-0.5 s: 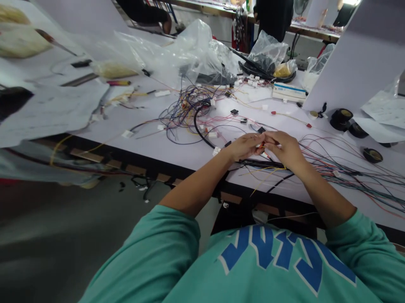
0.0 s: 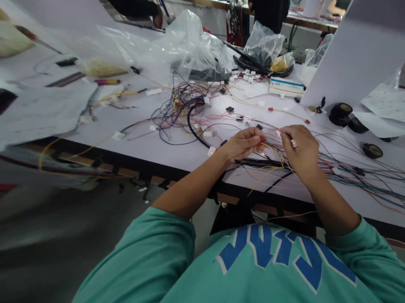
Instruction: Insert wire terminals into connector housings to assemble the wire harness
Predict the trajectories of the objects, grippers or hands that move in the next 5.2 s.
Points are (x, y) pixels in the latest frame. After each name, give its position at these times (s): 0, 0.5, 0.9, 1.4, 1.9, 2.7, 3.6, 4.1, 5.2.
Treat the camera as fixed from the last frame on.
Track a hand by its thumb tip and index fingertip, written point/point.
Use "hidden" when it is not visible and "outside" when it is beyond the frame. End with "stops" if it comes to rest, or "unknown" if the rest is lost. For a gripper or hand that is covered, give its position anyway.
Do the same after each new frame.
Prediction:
left hand: (264, 140)/(263, 139) (264, 142)/(263, 138) (264, 144)/(263, 138) (263, 145)/(264, 141) (264, 144)/(265, 140) (248, 147)/(247, 142) (242, 161)/(243, 155) (244, 157)/(244, 153) (245, 155)/(245, 154)
right hand: (281, 135)/(273, 137) (275, 148)/(272, 154) (274, 149)/(271, 155) (271, 148)/(268, 155) (271, 147)/(269, 154) (275, 153)/(271, 154) (282, 163)/(279, 166) (277, 156)/(273, 153) (278, 144)/(282, 144)

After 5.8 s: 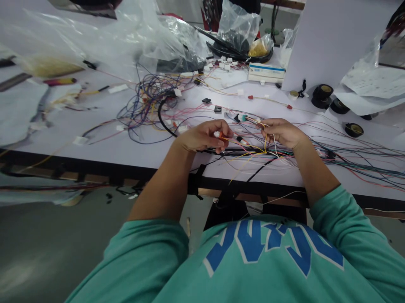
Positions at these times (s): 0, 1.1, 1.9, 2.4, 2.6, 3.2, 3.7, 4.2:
left hand: (226, 147)/(223, 136) (240, 137)/(239, 137) (237, 132)/(236, 131) (245, 131)/(245, 132) (244, 131)/(243, 130) (241, 144)/(238, 138) (242, 140)/(240, 137) (236, 122)/(234, 125)
right hand: (260, 132)/(255, 129) (268, 136)/(262, 132) (271, 138)/(263, 136) (251, 144)/(247, 145) (251, 140)/(248, 139) (253, 122)/(254, 128) (239, 123)/(244, 131) (243, 138)/(242, 143)

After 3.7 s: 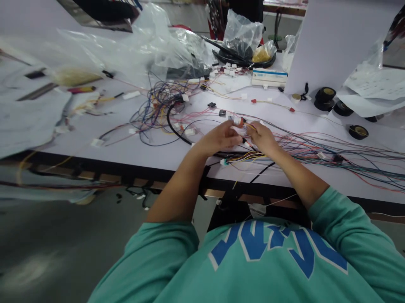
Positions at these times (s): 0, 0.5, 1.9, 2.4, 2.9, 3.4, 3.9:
left hand: (245, 142)/(243, 139) (239, 124)/(237, 127) (233, 135)/(232, 139) (233, 139)/(232, 143) (233, 137)/(232, 141) (233, 135)/(233, 140) (232, 134)/(232, 138)
right hand: (243, 125)/(247, 134) (247, 140)/(246, 145) (281, 126)/(277, 128) (300, 104)/(295, 108) (305, 163)/(302, 169) (289, 171)/(285, 174) (306, 161)/(307, 157)

